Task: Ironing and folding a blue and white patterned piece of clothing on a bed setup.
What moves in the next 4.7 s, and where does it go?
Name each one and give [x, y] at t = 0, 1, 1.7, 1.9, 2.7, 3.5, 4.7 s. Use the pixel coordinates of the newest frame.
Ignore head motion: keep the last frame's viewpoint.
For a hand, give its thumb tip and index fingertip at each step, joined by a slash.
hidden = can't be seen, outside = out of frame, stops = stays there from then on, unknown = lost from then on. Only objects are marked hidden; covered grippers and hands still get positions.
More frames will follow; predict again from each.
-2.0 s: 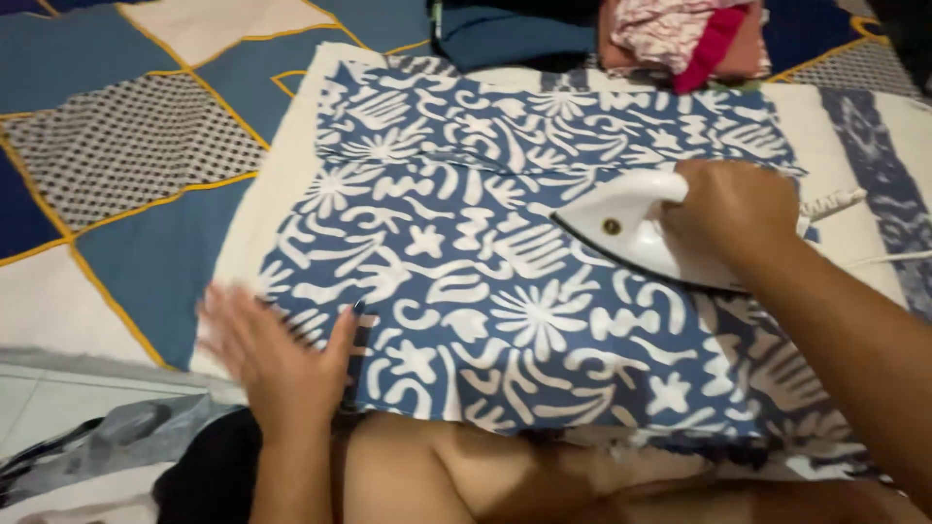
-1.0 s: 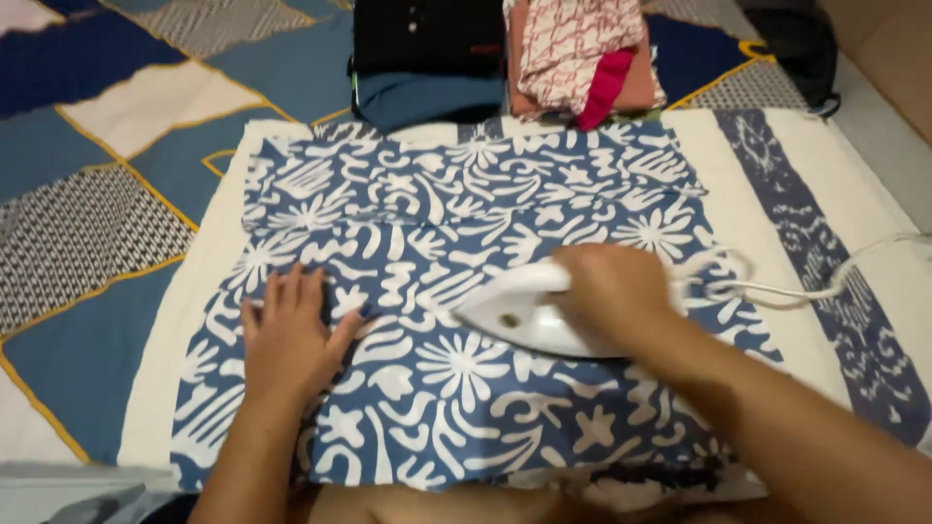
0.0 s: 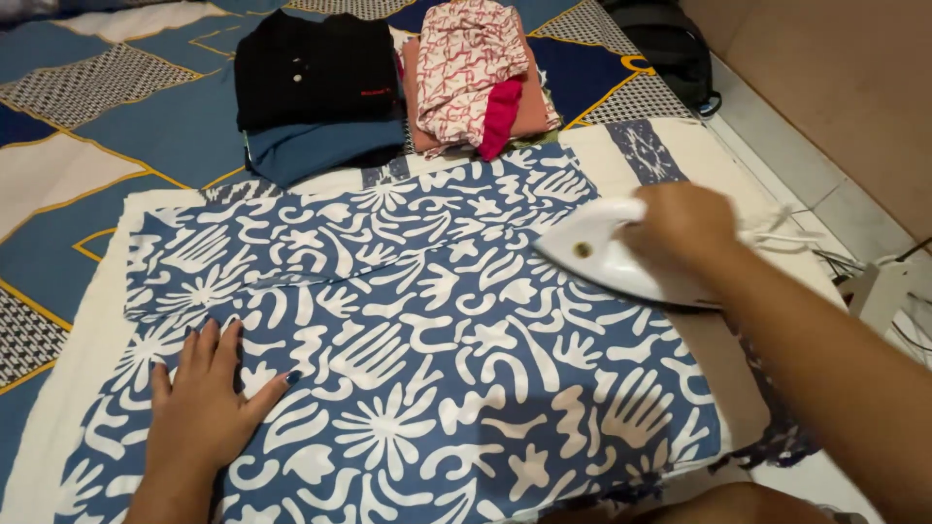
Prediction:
white electric iron: [633, 255] [643, 389] [645, 433] [649, 435] [672, 450] outside outside
left hand: [288, 380]/[230, 324] [379, 443]/[351, 368] [243, 495]/[188, 436] [224, 506]/[164, 448] outside outside outside
right hand: [617, 238]/[626, 226] [646, 372]/[625, 357] [657, 398]/[664, 397] [659, 411]/[668, 409] [688, 420]/[704, 420] outside outside

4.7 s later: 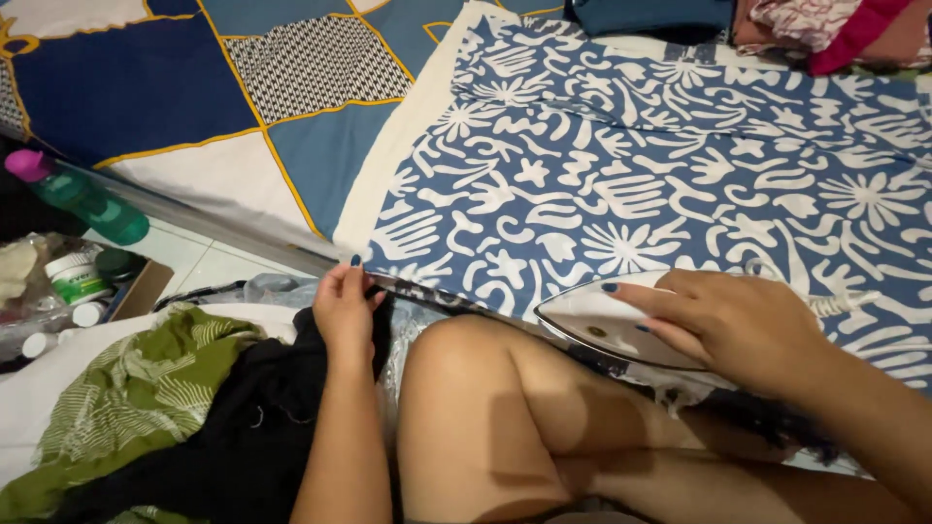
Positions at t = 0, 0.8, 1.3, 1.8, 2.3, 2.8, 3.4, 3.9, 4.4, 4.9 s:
white electric iron: [648, 320] [502, 156] [584, 178] [728, 155] outside outside outside outside stops
blue and white patterned garment: [655, 196] [655, 196] [655, 196] [655, 196] [655, 196] [655, 196] [655, 196] [664, 206] [683, 189] [681, 132]
left hand: [356, 267]/[363, 270] [449, 281]/[393, 240] [444, 288]/[391, 243] [495, 231]/[430, 180] [606, 222]/[572, 161] [578, 235]/[547, 181] [544, 202]/[522, 154] [399, 260]/[375, 270] [377, 176]/[375, 167] [441, 35]/[441, 34]
right hand: [645, 328]/[606, 286] [479, 122]/[467, 96] [569, 174]/[552, 146] [688, 137]/[682, 104] outside outside outside [918, 376]/outside unknown

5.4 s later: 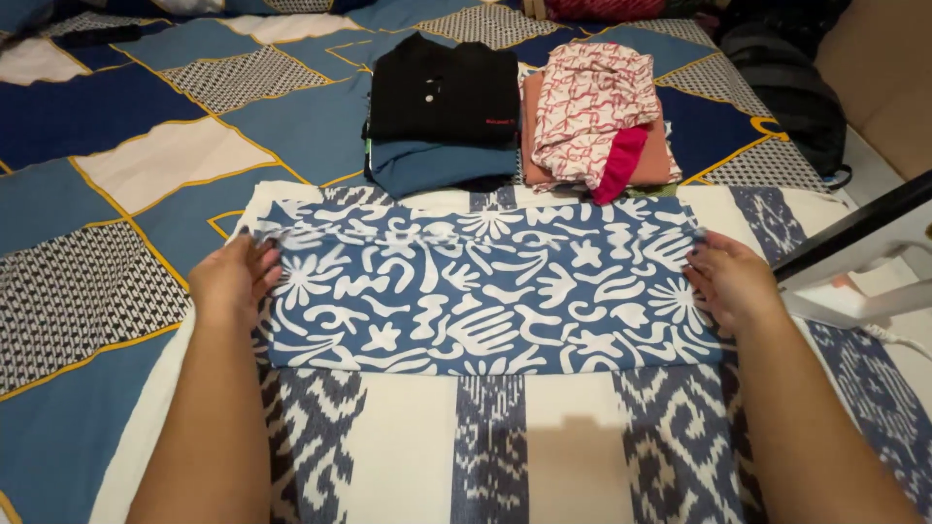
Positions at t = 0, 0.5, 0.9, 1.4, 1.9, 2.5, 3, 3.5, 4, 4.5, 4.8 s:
white electric iron: [877, 262] [877, 262] [877, 262] [877, 262] [882, 219] [565, 315] [655, 319] [370, 349] [306, 357] [262, 356] [256, 352]
left hand: [241, 236]/[250, 236] [216, 359]/[179, 361] [216, 366]/[223, 379] [227, 334]/[185, 306] [308, 344]/[274, 303] [295, 352]/[259, 313] [264, 378]/[245, 339] [213, 371]/[196, 379] [174, 374]/[178, 366] [173, 378]/[177, 372] [174, 383]/[163, 378]
right hand: [700, 254]/[708, 233] [713, 400]/[706, 348] [739, 374]/[733, 351] [841, 390]/[845, 360] [922, 228]/[922, 208] [556, 303]/[562, 281] [655, 301]/[660, 289] [381, 318]/[378, 279] [309, 326]/[310, 287] [248, 329]/[256, 288] [236, 330]/[250, 288]

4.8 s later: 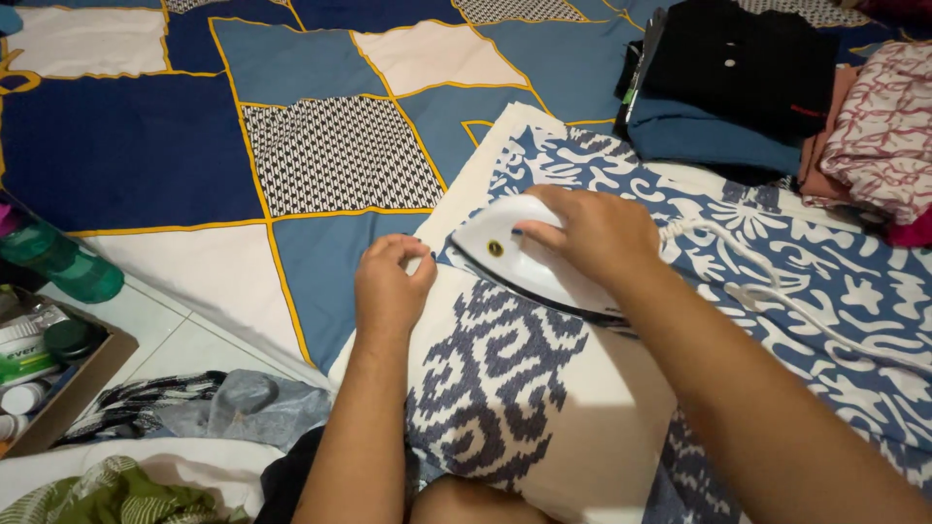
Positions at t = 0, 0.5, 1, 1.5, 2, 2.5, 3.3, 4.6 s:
white electric iron: [542, 259] [524, 258] [645, 312] [527, 238] [657, 302] [551, 219] [558, 200] [792, 326]
left hand: [427, 258]/[419, 251] [381, 249]/[360, 232] [456, 269]/[456, 265] [446, 260]/[443, 268] [445, 259]/[443, 268] [444, 261]/[442, 270] [462, 272]/[462, 266] [462, 274]/[458, 265]
right hand: [515, 233]/[528, 199] [497, 236]/[508, 200] [613, 288]/[627, 246] [502, 210]/[525, 185] [629, 267]/[649, 234] [528, 189]/[552, 163] [544, 164]/[570, 143] [776, 288]/[804, 260]

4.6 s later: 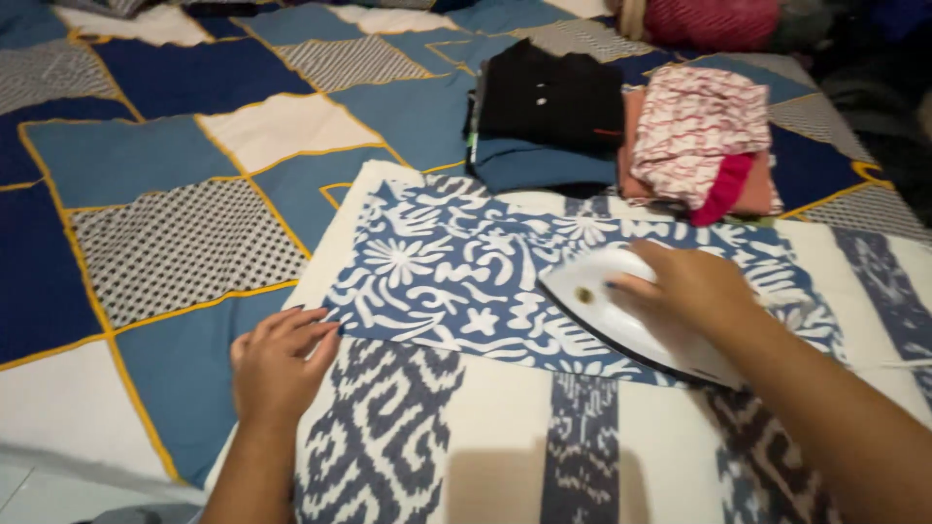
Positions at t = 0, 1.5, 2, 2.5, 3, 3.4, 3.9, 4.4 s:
white electric iron: [641, 313] [663, 277] [618, 254] [609, 255] [594, 251] [750, 319] [726, 316] [803, 297]
left hand: [334, 335]/[330, 326] [542, 230]/[537, 230] [499, 272]/[497, 250] [500, 306]/[454, 250] [507, 315]/[446, 251] [510, 317]/[461, 247] [539, 348]/[510, 282] [527, 348]/[502, 284]
right hand: [614, 285]/[633, 255] [635, 253]/[669, 248] [590, 236]/[621, 226] [582, 227]/[606, 215] [558, 227]/[589, 211] [715, 289]/[756, 279] [693, 298]/[721, 276] [766, 274]/[804, 266]

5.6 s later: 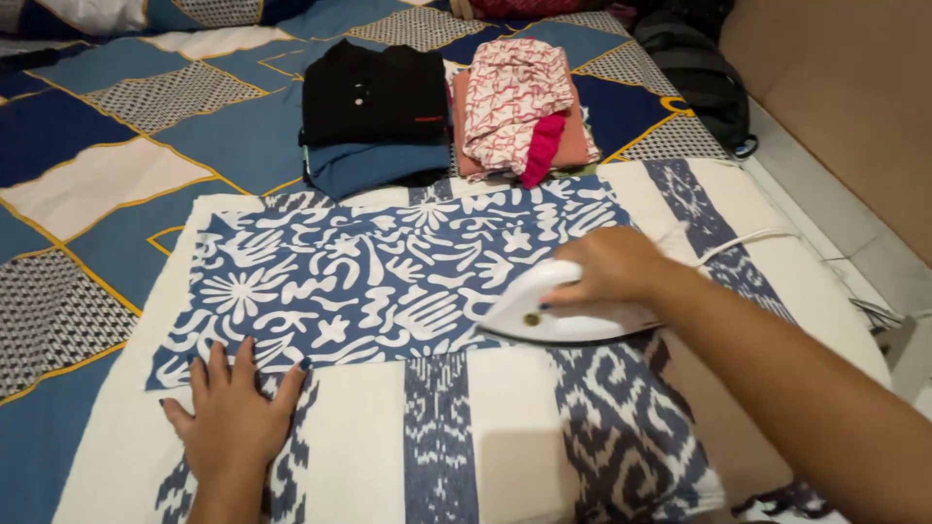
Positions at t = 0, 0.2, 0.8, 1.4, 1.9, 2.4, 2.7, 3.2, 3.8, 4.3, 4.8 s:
white electric iron: [571, 303] [673, 304] [844, 190] [804, 212] [807, 229] stops
blue and white patterned garment: [418, 277] [418, 277] [418, 277] [418, 277] [418, 277] [462, 273] [455, 270] [461, 300] [469, 363] [464, 350] [484, 350]
left hand: [300, 373]/[244, 343] [294, 372]/[242, 341] [295, 368]/[242, 348] [258, 359]/[224, 350] [181, 348]/[240, 352] [206, 329]/[225, 315] [203, 329]/[226, 307] [168, 359]/[193, 331] [161, 447]/[193, 414] [345, 346]/[307, 323] [636, 271]/[630, 251]
right hand: [549, 309]/[563, 280] [643, 300]/[656, 272] [837, 179]/[858, 178] [776, 238]/[790, 238] [785, 331]/[767, 320] [694, 289]/[676, 286] [672, 275]/[667, 271] [725, 299]/[726, 289] [737, 399]/[732, 375] [722, 363]/[721, 369] [715, 421]/[710, 431]

